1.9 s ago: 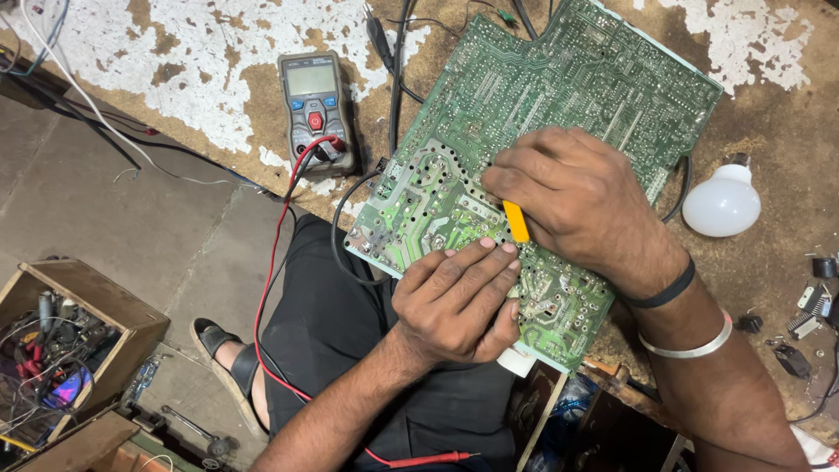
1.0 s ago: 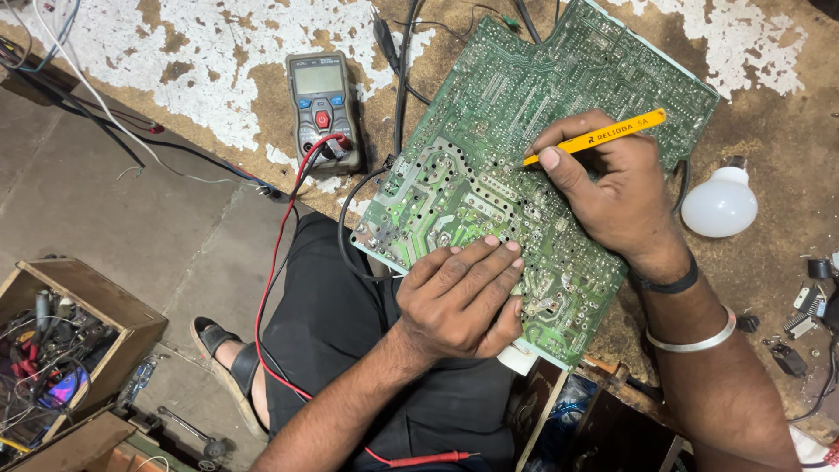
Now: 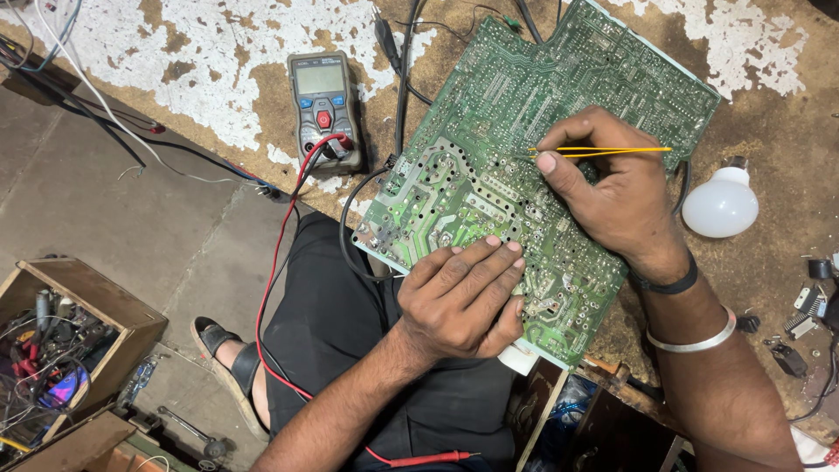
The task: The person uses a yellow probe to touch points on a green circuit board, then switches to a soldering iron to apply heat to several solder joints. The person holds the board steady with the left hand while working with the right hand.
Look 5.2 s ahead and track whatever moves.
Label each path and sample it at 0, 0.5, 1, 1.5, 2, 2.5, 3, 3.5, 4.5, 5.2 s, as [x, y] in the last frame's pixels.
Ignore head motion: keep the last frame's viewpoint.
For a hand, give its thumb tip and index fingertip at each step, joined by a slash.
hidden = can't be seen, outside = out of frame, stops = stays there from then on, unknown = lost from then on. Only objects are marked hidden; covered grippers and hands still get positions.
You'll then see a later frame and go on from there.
yellow tweezers probe: [600, 151] [594, 152] [593, 152] [593, 149] [590, 152] [593, 148] [588, 151] [574, 178] [592, 148] [587, 154]
right hand: [536, 158]/[548, 147] [540, 163]/[551, 145] [535, 167]/[548, 148] [537, 164]/[549, 146] [536, 169]/[546, 149] [536, 164]/[550, 146] [533, 167]/[545, 147] [526, 176]/[535, 161] [558, 148]/[542, 143] [547, 153]/[539, 147]

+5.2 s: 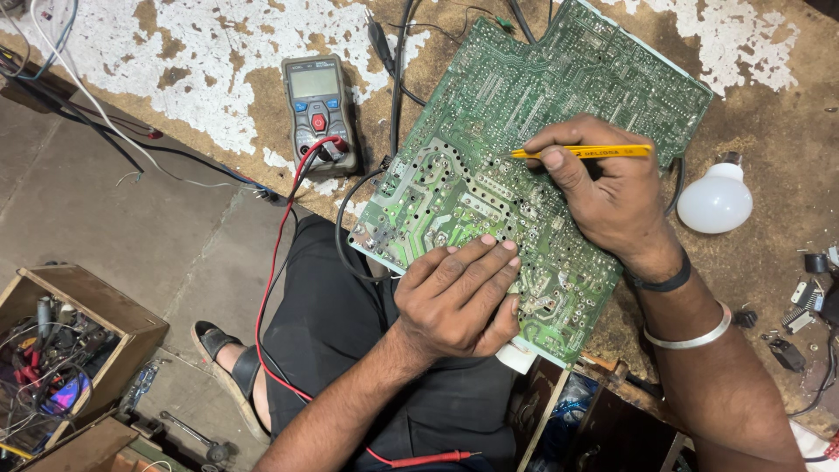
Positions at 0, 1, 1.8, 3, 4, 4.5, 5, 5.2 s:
yellow tweezers probe: [581, 152] [573, 156] [585, 155] [585, 159] [576, 172] [610, 150] [603, 162] [602, 163]
right hand: [541, 152]/[533, 146] [539, 161]/[527, 155] [551, 155]/[535, 153] [534, 172]/[530, 162] [530, 174]/[530, 166] [557, 152]/[551, 143] [566, 184]/[553, 182] [564, 182]/[551, 181]

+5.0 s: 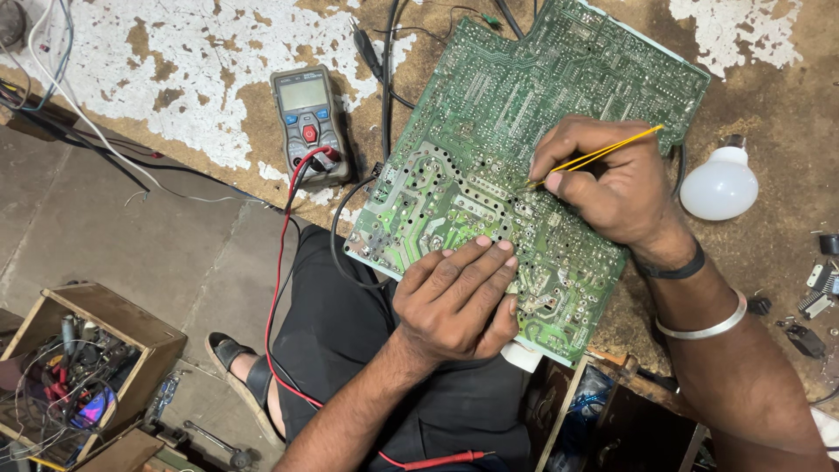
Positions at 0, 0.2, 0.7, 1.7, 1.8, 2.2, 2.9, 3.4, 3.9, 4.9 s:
yellow tweezers probe: [595, 155] [593, 156] [590, 162] [593, 154] [594, 154] [587, 149] [561, 204] [520, 244] [594, 148] [584, 148]
right hand: [559, 179]/[546, 178] [556, 178]/[543, 177] [548, 183]/[538, 184] [561, 183]/[547, 185] [558, 179]/[544, 181] [538, 166]/[539, 174] [515, 199]/[521, 205] [501, 216]/[505, 210] [543, 163]/[532, 180] [537, 164]/[526, 178]

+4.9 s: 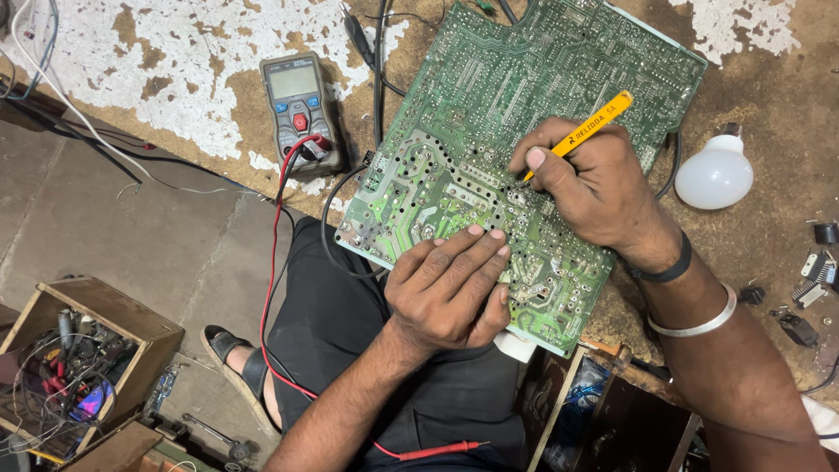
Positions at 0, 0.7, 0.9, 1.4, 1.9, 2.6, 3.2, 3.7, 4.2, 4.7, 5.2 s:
yellow tweezers probe: [578, 136] [527, 205] [578, 146] [582, 150] [554, 204] [613, 153] [729, 168] [745, 256] stops
right hand: [529, 152]/[519, 167] [513, 191]/[525, 202] [528, 164]/[528, 184] [538, 178]/[533, 195] [521, 203]/[533, 214] [552, 164]/[547, 184] [692, 184]/[692, 198] outside outside outside outside

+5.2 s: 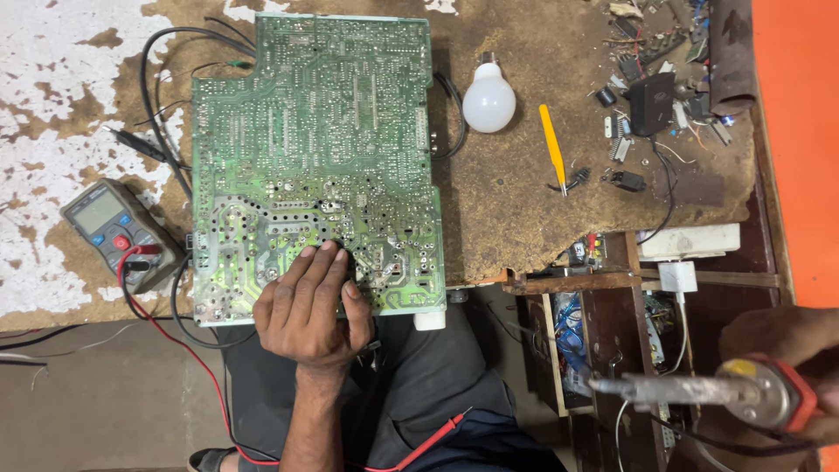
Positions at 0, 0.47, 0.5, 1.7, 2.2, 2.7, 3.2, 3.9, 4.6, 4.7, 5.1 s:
red and black soldering iron: [784, 396] [754, 243] [754, 246] [759, 247] [642, 173] [520, 96] [414, 53] [432, 66] [406, 92] [406, 92] [429, 99]
right hand: [750, 315]/[752, 310] [768, 268]/[794, 251] [766, 273]/[795, 252] [760, 272]/[751, 262] [721, 234]/[719, 228] [556, 96]/[553, 96] [424, 23]/[419, 39] [450, 39]/[456, 53] [418, 77]/[424, 69] [420, 75]/[421, 67] [448, 89]/[446, 83]

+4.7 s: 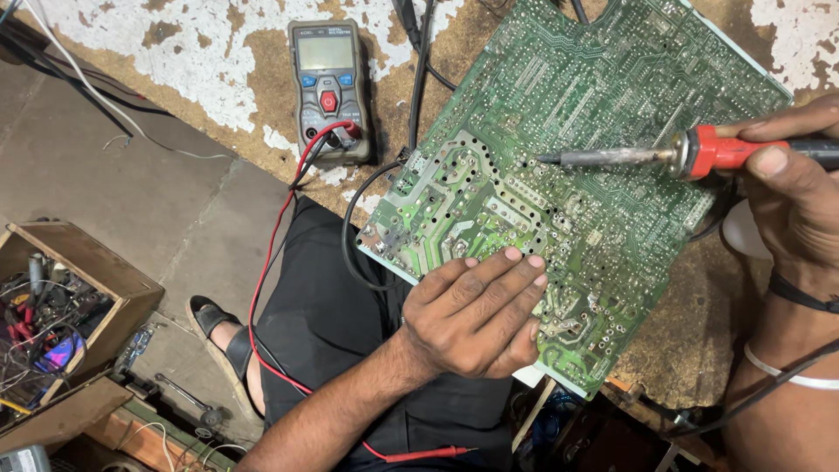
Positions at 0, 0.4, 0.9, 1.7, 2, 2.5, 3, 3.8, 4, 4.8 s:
red and black soldering iron: [701, 152] [707, 172] [706, 193] [683, 225] [685, 217] [693, 196] [687, 203] [696, 196] [695, 185] [685, 202]
right hand: [759, 156]/[759, 146] [757, 186]/[756, 176] [760, 230]/[769, 207] [733, 276]/[734, 251] [732, 252]/[738, 228] [743, 220]/[755, 201] [735, 241]/[738, 224] [748, 222]/[754, 203] [744, 212]/[752, 190] [731, 241]/[744, 223]

